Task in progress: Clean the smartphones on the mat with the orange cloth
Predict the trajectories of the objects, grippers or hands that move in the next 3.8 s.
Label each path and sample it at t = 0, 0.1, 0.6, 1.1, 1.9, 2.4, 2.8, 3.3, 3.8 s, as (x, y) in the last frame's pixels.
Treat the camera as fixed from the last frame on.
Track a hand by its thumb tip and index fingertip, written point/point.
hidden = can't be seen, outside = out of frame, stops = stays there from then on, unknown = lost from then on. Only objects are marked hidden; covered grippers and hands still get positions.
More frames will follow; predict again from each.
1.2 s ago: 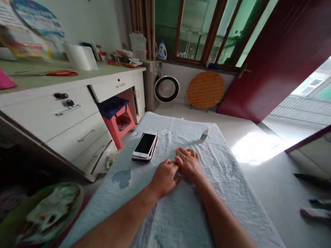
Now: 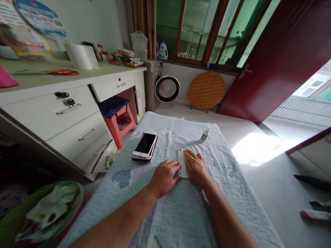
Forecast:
orange cloth: (185, 152) (185, 152) (179, 168) (180, 170) (180, 174) (180, 171) (180, 168) (179, 172) (186, 165)
left hand: (182, 178)/(183, 169) (182, 178)/(183, 169) (183, 177)/(180, 157) (182, 177)/(181, 153) (182, 177)/(183, 157) (181, 177)/(183, 157) (182, 177)/(182, 158) stops
right hand: (187, 159)/(183, 152) (188, 159)/(182, 154) (184, 170)/(177, 175) (182, 166)/(176, 166) (187, 176)/(180, 181) (187, 168)/(180, 168) (187, 177)/(178, 176) (186, 178)/(174, 177) (191, 171)/(182, 167)

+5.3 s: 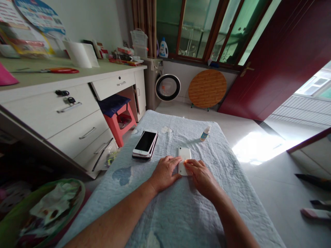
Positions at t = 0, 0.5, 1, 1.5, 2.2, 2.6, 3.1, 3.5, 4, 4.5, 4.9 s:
orange cloth: (186, 163) (180, 171) (189, 168) (184, 156) (189, 158) (192, 171) (192, 175) (185, 174) (187, 176) (188, 173) (188, 171)
right hand: (192, 171)/(181, 165) (188, 177)/(178, 179) (195, 173)/(186, 173) (191, 168)/(181, 159) (194, 165)/(186, 161) (195, 172)/(188, 173) (196, 176)/(188, 178) (191, 176)/(184, 182) (191, 176)/(187, 180) (188, 175)/(187, 178) (181, 174)/(181, 176)

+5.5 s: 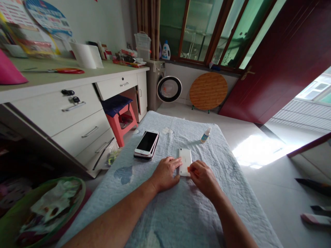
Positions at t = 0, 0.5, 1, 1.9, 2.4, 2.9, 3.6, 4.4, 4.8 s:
orange cloth: (189, 169) (184, 168) (185, 157) (189, 172) (188, 161) (188, 154) (177, 150) (178, 165) (181, 165)
white smartphone: (185, 162) (186, 160) (185, 162) (186, 162) (185, 162) (185, 162) (184, 171) (185, 158) (186, 160)
right hand: (191, 171)/(191, 174) (186, 171)/(183, 176) (188, 162)/(182, 158) (193, 173)/(187, 178) (193, 166)/(187, 165) (192, 162)/(186, 156) (179, 158)/(175, 156) (182, 172)/(177, 173) (187, 172)/(179, 171)

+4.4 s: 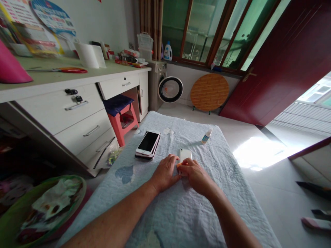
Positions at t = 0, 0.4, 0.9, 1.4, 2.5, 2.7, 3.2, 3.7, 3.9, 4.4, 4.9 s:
orange cloth: (179, 166) (182, 166) (188, 157) (189, 175) (203, 162) (203, 162) (208, 167) stops
left hand: (181, 175)/(181, 162) (182, 177)/(183, 163) (183, 177)/(184, 162) (182, 176)/(184, 163) (181, 177)/(184, 163) (183, 177)/(182, 163) (183, 177)/(184, 164) (187, 178)/(188, 167) (184, 174)/(186, 163) (181, 167)/(183, 159) (178, 166)/(182, 159)
right hand: (183, 173)/(177, 174) (187, 173)/(179, 172) (191, 165)/(183, 160) (191, 175)/(183, 179) (200, 164)/(200, 162) (201, 161)/(198, 159) (192, 168)/(191, 162) (191, 166)/(189, 165) (192, 165)/(191, 163) (185, 169)/(184, 168) (181, 169)/(183, 168)

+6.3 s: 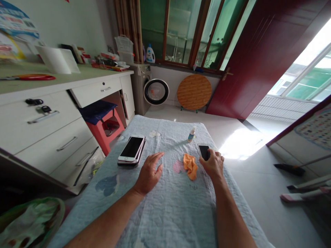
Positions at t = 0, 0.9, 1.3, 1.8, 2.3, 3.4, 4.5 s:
orange cloth: (190, 166) (190, 166) (190, 166) (190, 166) (190, 166) (184, 160) (183, 160)
white smartphone with black screen: (132, 147) (132, 147) (132, 147) (132, 147) (135, 145) (136, 147) (140, 145)
left hand: (160, 164)/(165, 153) (160, 164)/(165, 155) (160, 164)/(165, 155) (160, 164)/(166, 155) (138, 149)/(129, 139) (139, 152)/(131, 141) (137, 152)/(138, 145)
right hand: (202, 157)/(208, 150) (200, 157)/(207, 152) (200, 157)/(207, 152) (200, 157)/(207, 152) (192, 154)/(193, 148) (183, 160)/(181, 155) (183, 160)/(181, 155)

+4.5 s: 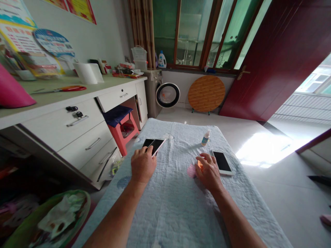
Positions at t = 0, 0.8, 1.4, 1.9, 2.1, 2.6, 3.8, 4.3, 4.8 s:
orange cloth: (200, 165) (202, 166) (200, 166) (192, 166) (192, 166) (191, 164) (191, 166) (190, 165) (186, 168)
white smartphone with black screen: (155, 147) (175, 159) (178, 164) (179, 165) (180, 165) (188, 171) stops
left hand: (152, 154)/(153, 147) (173, 166)/(180, 158) (183, 181)/(181, 164) (182, 181)/(177, 161) (183, 181)/(179, 166) (188, 190)/(187, 172) stops
right hand: (198, 165)/(195, 159) (202, 166)/(202, 162) (201, 168)/(197, 168) (194, 170)/(192, 164) (196, 169)/(192, 168) (194, 167)/(188, 165) (191, 166)/(189, 167) (190, 165)/(188, 168) (188, 172)/(184, 175)

